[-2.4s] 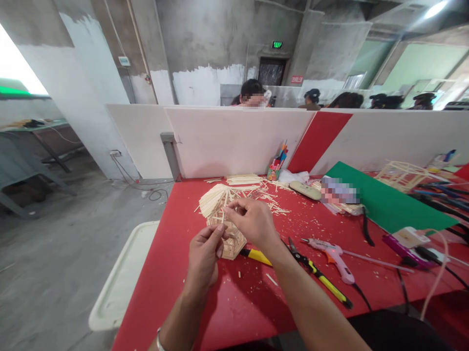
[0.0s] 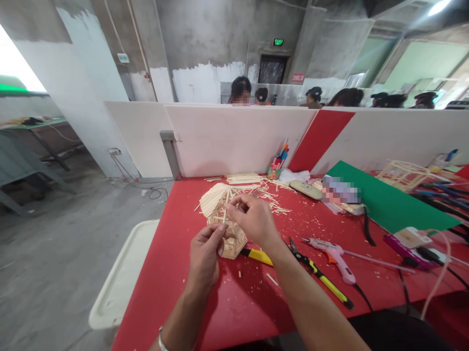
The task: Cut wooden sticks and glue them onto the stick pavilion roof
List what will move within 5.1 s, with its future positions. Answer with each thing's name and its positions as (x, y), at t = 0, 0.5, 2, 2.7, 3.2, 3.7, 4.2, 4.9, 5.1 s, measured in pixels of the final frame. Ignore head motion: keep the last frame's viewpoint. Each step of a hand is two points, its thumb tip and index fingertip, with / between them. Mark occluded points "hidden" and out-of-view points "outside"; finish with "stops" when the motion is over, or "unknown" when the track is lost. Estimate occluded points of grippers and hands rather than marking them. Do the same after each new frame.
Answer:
pink hot glue gun: (332, 252) (332, 252) (332, 252) (332, 252) (334, 258) (325, 252) (313, 217) (266, 215) (267, 214)
left hand: (227, 224)/(227, 227) (227, 224)/(228, 226) (221, 228)/(223, 229) (233, 253)/(231, 264) (245, 273)/(246, 277) (219, 265)/(219, 264) (173, 221)/(176, 216) (219, 231)/(206, 224) (221, 231)/(205, 221)
right hand: (228, 205)/(230, 210) (228, 205)/(231, 211) (242, 214)/(232, 205) (350, 279)/(349, 265) (346, 267)/(340, 266) (334, 256)/(334, 257) (315, 238)/(307, 238) (268, 234)/(276, 220) (269, 234)/(276, 220)

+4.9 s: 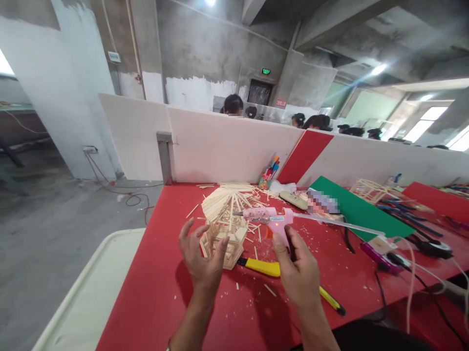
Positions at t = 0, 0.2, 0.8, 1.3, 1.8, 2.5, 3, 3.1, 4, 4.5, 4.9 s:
left hand: (223, 236)/(210, 228) (225, 236)/(208, 226) (225, 234)/(205, 221) stops

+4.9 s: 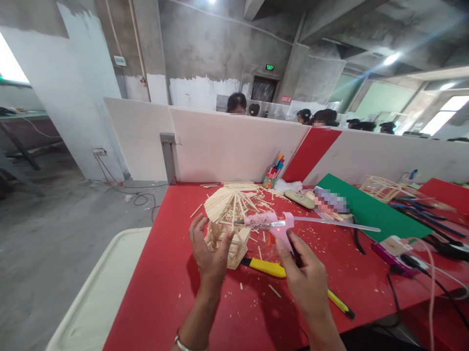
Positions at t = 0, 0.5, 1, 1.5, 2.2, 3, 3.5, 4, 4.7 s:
pink hot glue gun: (274, 224) (275, 195) (213, 186) (214, 194) (213, 197) (214, 199) (277, 196) (272, 222) (268, 227)
right hand: (279, 244)/(281, 232) (290, 218)/(284, 197) (228, 181)/(232, 185) (226, 182)/(227, 186) (223, 185)/(221, 190) (226, 187)/(223, 191) (276, 209)/(277, 204) (273, 236)/(271, 227) (273, 242)/(271, 238)

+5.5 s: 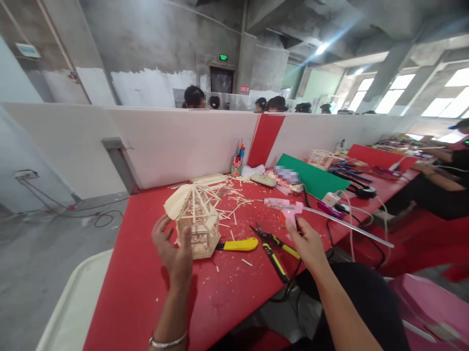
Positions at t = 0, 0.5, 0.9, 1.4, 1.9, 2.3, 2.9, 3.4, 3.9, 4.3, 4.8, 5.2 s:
pink hot glue gun: (287, 209) (272, 216) stops
thin wooden stick: hidden hidden hidden hidden hidden hidden (239, 241) (212, 244) (198, 246) (230, 230) hidden hidden
left hand: (185, 225)/(170, 218) (228, 246)/(230, 241) (247, 234)/(249, 233) (246, 238)/(251, 238) (244, 239)/(249, 239) (243, 241)/(247, 239) (245, 252)/(244, 254) (204, 243)/(201, 245) (199, 239)/(197, 246) (224, 254)/(226, 257) (234, 233)/(237, 233) (243, 234)/(247, 234)
right hand: (284, 222)/(282, 222) (276, 217)/(277, 218) (260, 206)/(256, 207) (235, 212)/(234, 208) (235, 216)/(232, 211) (232, 226)/(229, 221) (239, 239)/(242, 247) (224, 247)/(221, 250) (196, 253)/(188, 256) (235, 238)/(231, 241) (234, 212)/(233, 208) (234, 201)/(233, 203)

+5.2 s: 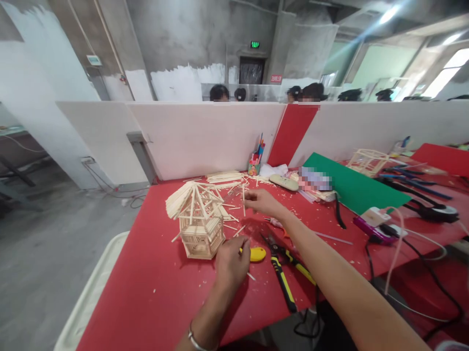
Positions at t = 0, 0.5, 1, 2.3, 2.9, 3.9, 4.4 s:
yellow and black cutting pliers: (282, 261) (282, 261) (282, 261) (282, 261) (282, 261) (297, 244) (330, 294)
thin wooden stick: (244, 202) (223, 242) (177, 227) (242, 316) (229, 279) (244, 270) (247, 261)
left hand: (246, 242)/(252, 243) (225, 266)/(227, 275) (176, 239)/(184, 242) (249, 316)/(245, 331) (236, 282)/(230, 279) (253, 272)/(244, 257) (254, 268)/(245, 252)
right hand: (242, 203)/(241, 205) (219, 252)/(218, 252) (211, 233)/(206, 225) (246, 275)/(239, 290) (251, 260)/(242, 248) (295, 257)/(291, 240) (359, 298)/(317, 272)

